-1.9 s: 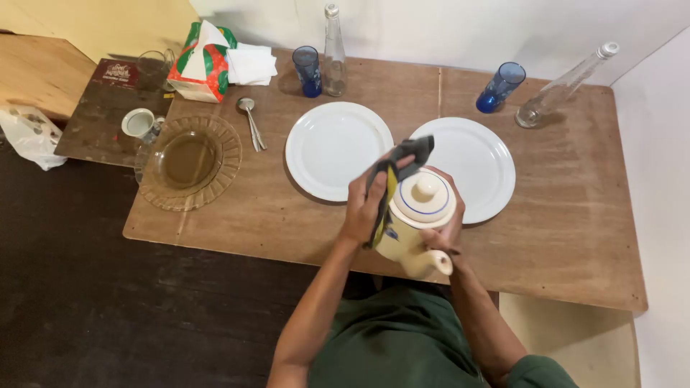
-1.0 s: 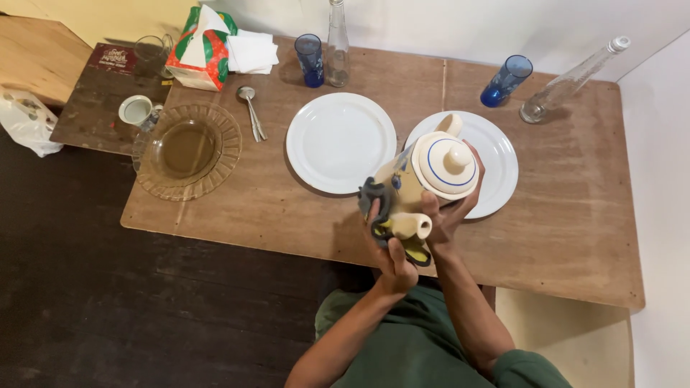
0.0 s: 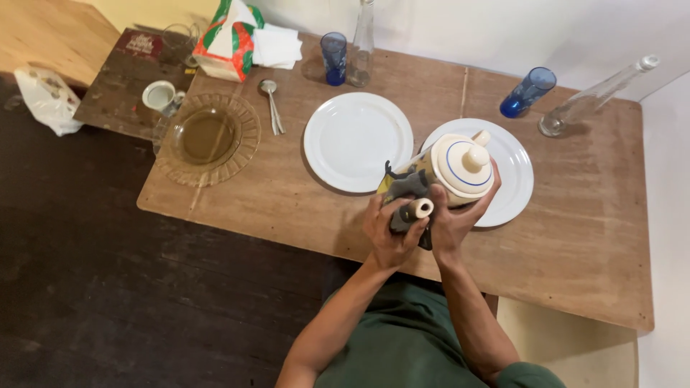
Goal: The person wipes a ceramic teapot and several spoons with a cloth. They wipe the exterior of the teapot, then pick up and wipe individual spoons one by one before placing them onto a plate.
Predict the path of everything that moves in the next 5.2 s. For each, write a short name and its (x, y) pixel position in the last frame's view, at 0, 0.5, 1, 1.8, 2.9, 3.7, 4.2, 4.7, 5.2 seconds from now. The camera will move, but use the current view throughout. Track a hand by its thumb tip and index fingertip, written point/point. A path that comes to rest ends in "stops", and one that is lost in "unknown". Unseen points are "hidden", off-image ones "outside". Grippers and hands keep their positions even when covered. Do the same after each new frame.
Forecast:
cream ceramic teapot with blue flowers: (451, 175) (434, 164) (455, 82) (444, 76) stops
grey and yellow cloth: (408, 194) (387, 167) (404, 75) (411, 72) (406, 125) (431, 159) (423, 198) (432, 211) (431, 218)
left hand: (429, 216)/(405, 198) (385, 171)/(380, 168) (414, 54)/(408, 54) (414, 47)/(409, 52) (375, 101)/(386, 90) (404, 165)/(356, 137) (401, 169)/(405, 169) (415, 185)/(417, 182) (424, 201)/(426, 171)
right hand: (432, 182)/(488, 156) (490, 163)/(524, 136) (518, 71)/(514, 68) (486, 77)/(485, 74) (440, 125)/(444, 110) (465, 154)/(450, 148) (432, 201)/(429, 184) (456, 192)/(442, 189) (439, 203)/(431, 198)

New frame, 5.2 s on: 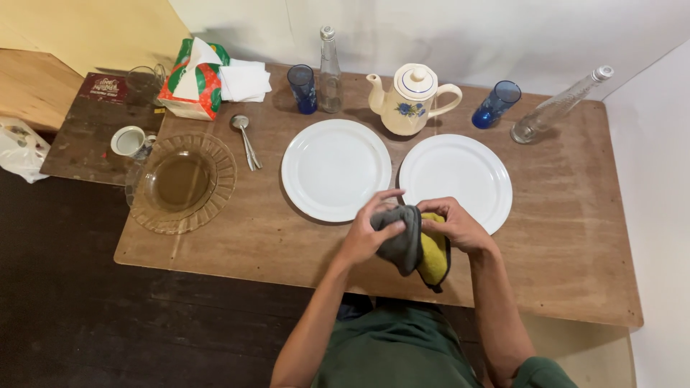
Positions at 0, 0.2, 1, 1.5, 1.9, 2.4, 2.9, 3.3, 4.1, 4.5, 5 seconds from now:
grey and yellow cloth: (412, 242) (411, 250) (377, 223) (387, 203) (391, 192) (378, 214) (379, 195) (381, 191) (388, 180) (385, 180) (395, 179)
left hand: (402, 227)/(401, 197) (396, 235)/(409, 214) (368, 212)/(358, 217) (352, 204)/(345, 184) (363, 212)/(361, 194) (323, 196)/(332, 192) (313, 196)/(301, 177) (311, 197)/(301, 175) (317, 199)/(312, 179) (305, 184)/(304, 172) (325, 188)/(322, 181)
right hand: (418, 226)/(410, 220) (423, 227)/(413, 223) (435, 183)/(435, 173) (420, 192)/(433, 185) (454, 142)/(433, 140) (428, 194)/(418, 181) (455, 174)/(457, 147) (457, 166)/(461, 145) (454, 172)/(460, 141) (461, 157)/(463, 146) (472, 155)/(475, 145)

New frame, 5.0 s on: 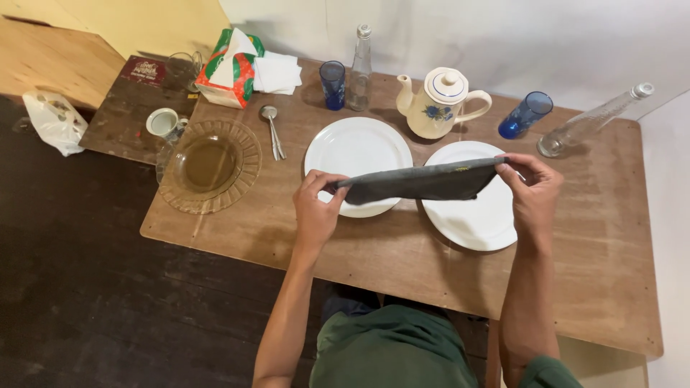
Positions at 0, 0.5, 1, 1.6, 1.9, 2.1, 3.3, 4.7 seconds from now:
grey and yellow cloth: (418, 182) (399, 193) (372, 253) (398, 221) (394, 204) (375, 192) (290, 222) (292, 221)
metal spoon: (274, 131) (274, 131) (274, 131) (274, 131) (274, 131) (274, 131) (274, 131) (278, 105)
left hand: (348, 185)/(346, 177) (334, 164)/(339, 178) (415, 203)/(413, 201) (353, 170)/(387, 188) (361, 196)/(367, 181) (354, 198)/(351, 181) (277, 220)/(270, 214) (278, 221)/(279, 216)
right hand: (499, 165)/(503, 155) (478, 187)/(474, 185) (419, 236)/(385, 201) (423, 206)/(410, 196) (411, 198)/(404, 179) (401, 203)/(390, 174) (293, 133)/(289, 131) (292, 113)/(295, 116)

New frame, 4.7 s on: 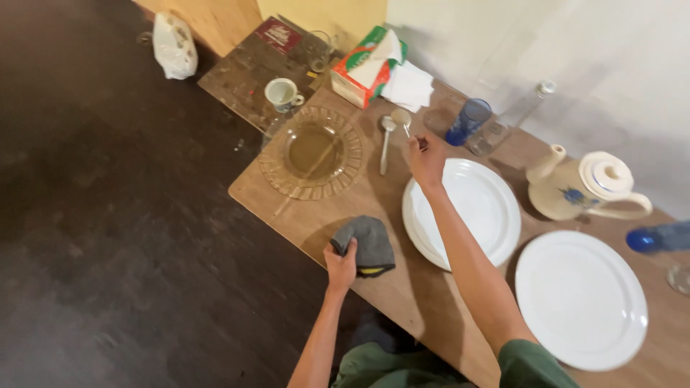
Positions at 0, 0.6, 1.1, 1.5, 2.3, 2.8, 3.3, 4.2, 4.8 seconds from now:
grey and yellow cloth: (365, 245) (496, 262) (546, 288) (570, 293) (579, 288) (577, 296) (566, 298) (540, 290) (540, 280)
metal spoon: (406, 127) hidden hidden hidden (549, 323) hidden hidden (587, 308) hidden
left hand: (354, 238)/(354, 233) (474, 299)/(518, 270) (533, 312)/(570, 295) (559, 322)/(588, 312) (568, 306)/(600, 304) (572, 318)/(600, 311) (564, 312)/(590, 310) (500, 257)/(533, 263) (555, 287)/(551, 264)
right hand: (413, 139)/(413, 142) (503, 290)/(497, 293) (544, 315)/(539, 320) (554, 324)/(546, 319) (567, 323)/(559, 314) (562, 321)/(556, 313) (557, 312)/(552, 308) (590, 337)/(576, 337) (548, 323)/(548, 316)

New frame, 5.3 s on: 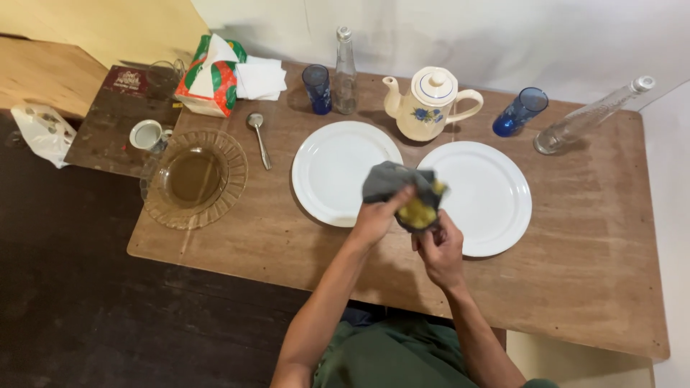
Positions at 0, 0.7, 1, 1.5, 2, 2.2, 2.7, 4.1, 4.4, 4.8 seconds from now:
grey and yellow cloth: (403, 193) (380, 180) (385, 185) (387, 187) (379, 183) (387, 186) (387, 186) (378, 174) (380, 183) (378, 189)
left hand: (411, 187)/(409, 175) (373, 165)/(398, 176) (390, 189)/(393, 179) (390, 190)/(395, 179) (385, 179)/(397, 172) (386, 183)/(383, 168) (389, 187)/(386, 170) (379, 172)/(385, 163) (374, 178)/(378, 168) (376, 188)/(377, 178)
right hand: (420, 221)/(418, 220) (403, 216)/(403, 220) (398, 208)/(393, 207) (400, 211)/(398, 213) (401, 208)/(399, 213) (401, 207)/(396, 210) (399, 210)/(397, 208) (399, 213)/(398, 218) (401, 213)/(399, 216) (395, 218)/(394, 221)

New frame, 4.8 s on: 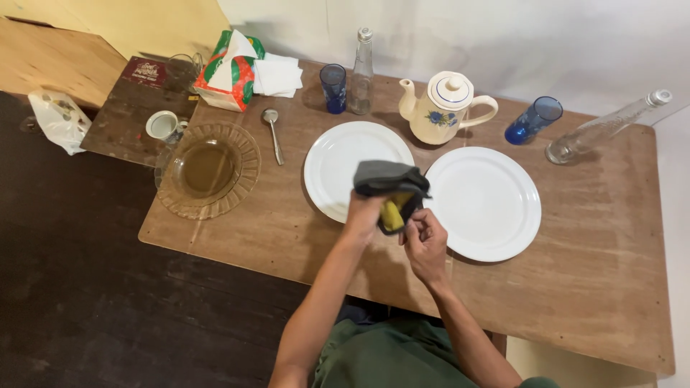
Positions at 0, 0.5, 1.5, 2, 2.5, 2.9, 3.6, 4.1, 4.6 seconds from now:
grey and yellow cloth: (390, 190) (383, 183) (380, 189) (373, 187) (375, 190) (355, 177) (354, 174) (353, 173) (362, 173)
metal spoon: hidden hidden hidden (375, 188) (376, 188) (381, 219) (384, 215) (388, 218) (392, 207)
left hand: (388, 189)/(389, 179) (380, 185)/(383, 173) (376, 194)/(378, 185) (370, 191)/(372, 185) (370, 198)/(365, 196) (356, 183)/(352, 172) (357, 172)/(357, 161) (353, 173)/(357, 165) (361, 177)/(362, 166)
right hand: (407, 219)/(405, 222) (404, 219)/(403, 221) (400, 222)/(394, 211) (399, 227)/(391, 234) (397, 229)/(390, 237) (392, 238)/(386, 246) (394, 232)/(387, 240) (399, 235)/(391, 244) (400, 215)/(396, 207)

